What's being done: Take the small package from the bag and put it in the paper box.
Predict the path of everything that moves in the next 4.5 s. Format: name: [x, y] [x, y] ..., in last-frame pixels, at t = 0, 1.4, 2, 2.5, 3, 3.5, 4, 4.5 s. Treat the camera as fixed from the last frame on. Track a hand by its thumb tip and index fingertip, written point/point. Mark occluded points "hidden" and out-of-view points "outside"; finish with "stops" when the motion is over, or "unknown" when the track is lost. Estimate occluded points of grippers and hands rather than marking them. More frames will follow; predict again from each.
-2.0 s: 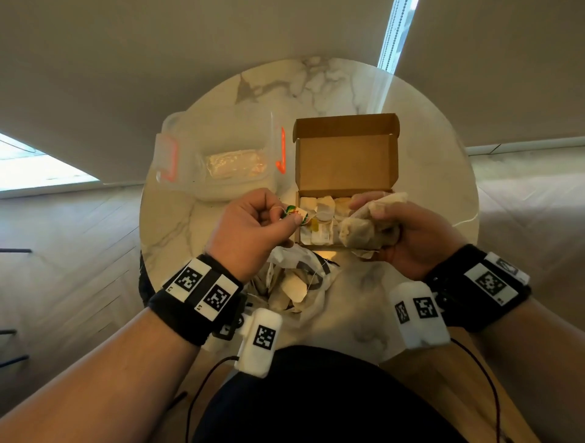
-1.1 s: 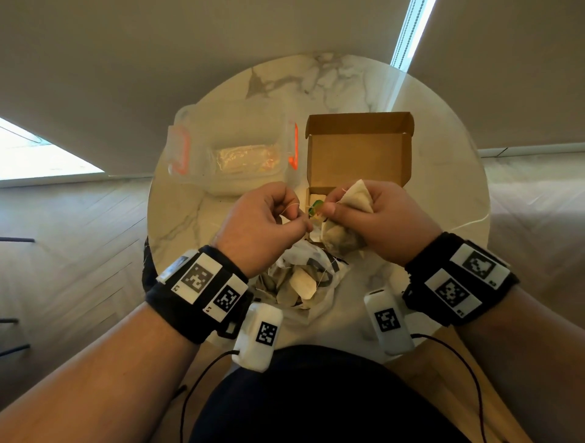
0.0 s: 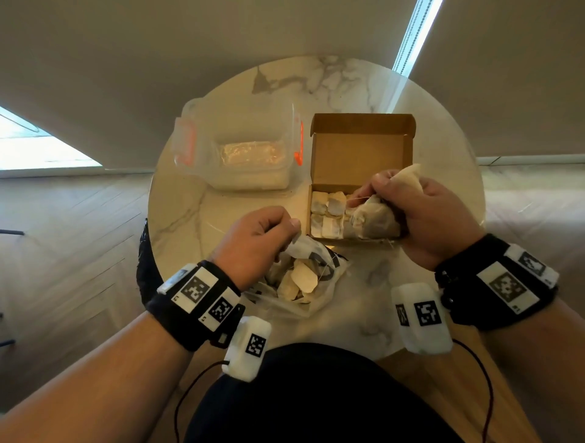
bunch of beige tea bags: [379, 212] [347, 224] [354, 227] [323, 237] [347, 218] [377, 222] [405, 231] [400, 232]
tea bag with green and red tag: hidden [319, 208] [283, 160] [291, 135] [320, 191] [320, 202] [341, 226] [342, 229]
left hand: [298, 219]/[291, 244] [322, 188]/[312, 200] [283, 166]/[290, 159] [287, 134]/[294, 132] [323, 191]/[319, 207] [320, 203]/[317, 211] [321, 215]/[322, 210] [325, 223]/[319, 220]
right hand: [372, 180]/[360, 196] [332, 201]/[319, 205] [336, 208]/[323, 203] [298, 227]/[290, 227] [326, 202]/[330, 213] [371, 196]/[359, 212] [405, 202]/[388, 215] [403, 203]/[387, 214]

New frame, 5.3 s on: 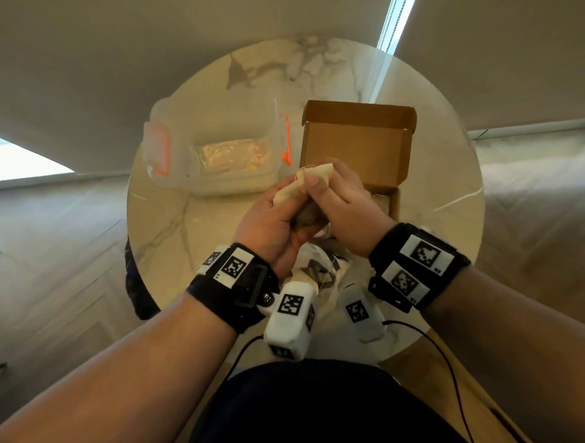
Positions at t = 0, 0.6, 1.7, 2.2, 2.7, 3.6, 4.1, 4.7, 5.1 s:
bunch of beige tea bags: [306, 196] [294, 215] [280, 217] [279, 213] [301, 210] [310, 220] [304, 196] [272, 211] [287, 203]
tea bag with green and red tag: [305, 219] [339, 224] [317, 201] stops
tea bag with yellow tag: hidden hidden hidden hidden hidden [344, 189] [328, 201] [330, 227] [332, 229]
left hand: [306, 186]/[316, 178] [296, 206]/[293, 207] [281, 209]/[282, 211] [277, 204]/[278, 205] [300, 200]/[302, 197] [314, 199]/[315, 204] [319, 196]/[311, 187] [275, 225]/[275, 199] [294, 212]/[287, 195]
right hand: [308, 170]/[301, 178] [333, 231]/[349, 224] [325, 198]/[324, 197] [323, 231]/[324, 225] [328, 186]/[324, 196] [342, 196]/[343, 186] [337, 206]/[331, 194] [337, 224]/[334, 216] [323, 199]/[329, 214]

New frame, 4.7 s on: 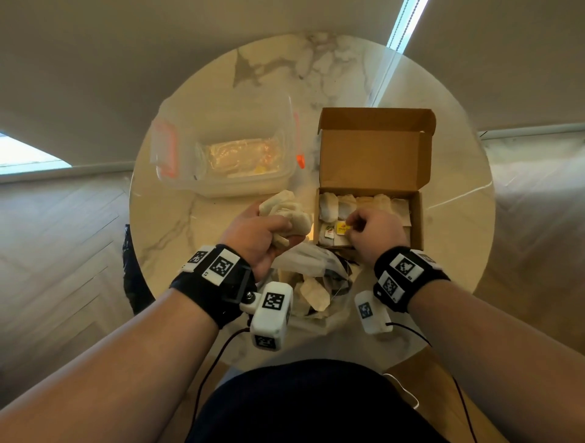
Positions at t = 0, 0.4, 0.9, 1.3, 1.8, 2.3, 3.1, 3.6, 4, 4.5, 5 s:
bunch of beige tea bags: [286, 215] [302, 207] [319, 209] [290, 208] [284, 217] [307, 202] [309, 220] [304, 222] [321, 213] [321, 213] [305, 224]
white tea bag: hidden hidden hidden [360, 207] [345, 208] stops
white tea bag: hidden hidden hidden hidden hidden hidden [377, 221] [361, 236] [366, 237] stops
white tea bag: hidden hidden hidden hidden hidden hidden hidden hidden hidden [386, 214] [371, 208]
left hand: [290, 230]/[289, 202] [310, 217]/[302, 198] [340, 225]/[324, 203] [308, 215]/[299, 199] [289, 219]/[288, 207] [320, 209]/[314, 195] [312, 219]/[311, 213] [306, 221]/[305, 216] [324, 217]/[322, 207] [327, 210]/[328, 206] [309, 220]/[309, 218]
right hand: [350, 228]/[346, 220] [341, 204]/[345, 219] [344, 227]/[351, 213] [371, 212]/[366, 201] [347, 207]/[347, 201] [335, 206]/[339, 212] [383, 227]/[386, 225] [368, 236]/[358, 232] [361, 215]/[356, 224] [388, 212]/[394, 202] [370, 206]/[365, 200]

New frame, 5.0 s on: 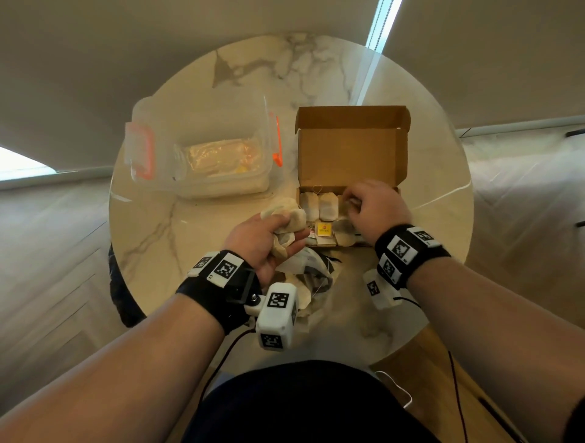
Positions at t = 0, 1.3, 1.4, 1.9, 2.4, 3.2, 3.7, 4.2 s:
bunch of beige tea bags: [284, 222] [303, 215] [314, 211] [299, 231] [297, 233] [319, 245] [304, 240] [308, 238]
white tea bag: hidden hidden hidden [372, 216] [362, 227] [365, 234] stops
white tea bag: hidden hidden hidden hidden hidden [379, 198] [363, 205] [362, 206]
left hand: [288, 218]/[288, 216] [306, 215]/[306, 208] [318, 211]/[316, 205] [299, 216]/[308, 217] [292, 224]/[304, 223] [324, 224]/[330, 224] [299, 232]/[311, 231] [295, 246]/[312, 230]
right hand: [350, 203]/[345, 197] [345, 188]/[344, 201] [343, 197]/[342, 207] [382, 222]/[388, 222] [358, 234]/[359, 236] [388, 199]/[390, 196] [362, 218]/[361, 218] [364, 212]/[359, 214]

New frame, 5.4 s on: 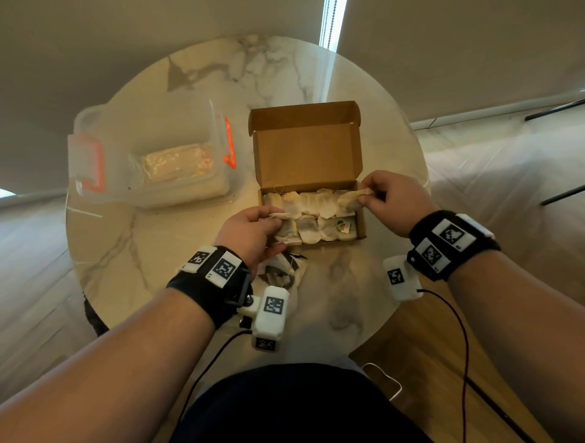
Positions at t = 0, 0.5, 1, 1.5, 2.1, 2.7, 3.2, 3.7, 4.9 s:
bunch of beige tea bags: [284, 227] [267, 199] [307, 223] [269, 192] [304, 219] hidden hidden hidden hidden
tea bag with yellow tag: [352, 197] [316, 235] [322, 228] [322, 222] [323, 215] [350, 224] [350, 225] hidden [347, 228]
white tea bag: hidden hidden hidden hidden hidden [305, 236] [303, 240] [327, 208] [344, 201]
left hand: [277, 222]/[283, 212] [257, 192]/[258, 187] [324, 222]/[317, 212] [266, 188]/[267, 184] [317, 221]/[313, 212] [309, 238]/[308, 225] [306, 247]/[310, 227] [330, 218]/[319, 202] [264, 223]/[268, 199]
right hand: [360, 196]/[359, 194] [322, 229]/[312, 225] [320, 209]/[315, 204] [331, 246]/[325, 241] [326, 208]/[326, 195] [350, 215]/[358, 205] [352, 215]/[352, 211] [337, 211]/[344, 210] [343, 199]/[342, 197]

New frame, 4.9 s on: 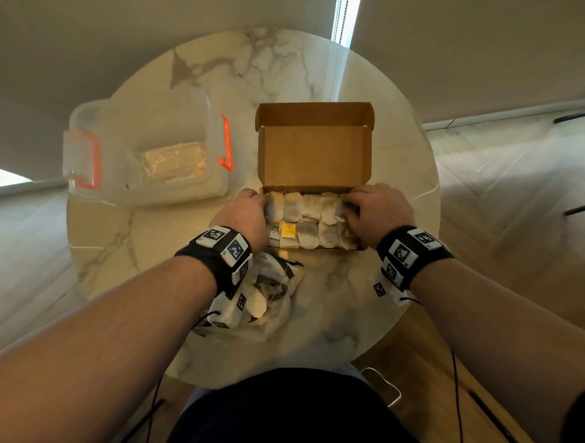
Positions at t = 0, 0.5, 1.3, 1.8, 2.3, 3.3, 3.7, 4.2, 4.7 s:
white plastic bag: [260, 297] [260, 297] [239, 294] [234, 286] [239, 277] [238, 284] [240, 287] [238, 288] [234, 296]
white tea bag: [346, 208] [338, 213] [323, 221] stops
clump of tea bags with yellow tag: hidden hidden [139, 335] [139, 335] [178, 298] [166, 318] [173, 320] [171, 322] [132, 334]
left hand: [261, 227]/[267, 203] [241, 224]/[245, 208] [190, 310]/[205, 256] [192, 315]/[198, 245] [188, 307]/[188, 244] [188, 295]/[180, 278] [201, 303]/[195, 279] [188, 307]/[199, 275] [182, 282]/[176, 256]
right hand: [344, 207]/[345, 204] [324, 213]/[323, 206] [241, 301]/[237, 293] [209, 323]/[204, 317] [205, 297]/[234, 262] [193, 326]/[217, 280] [201, 324]/[223, 292] [212, 320]/[221, 293] [206, 307]/[218, 274]

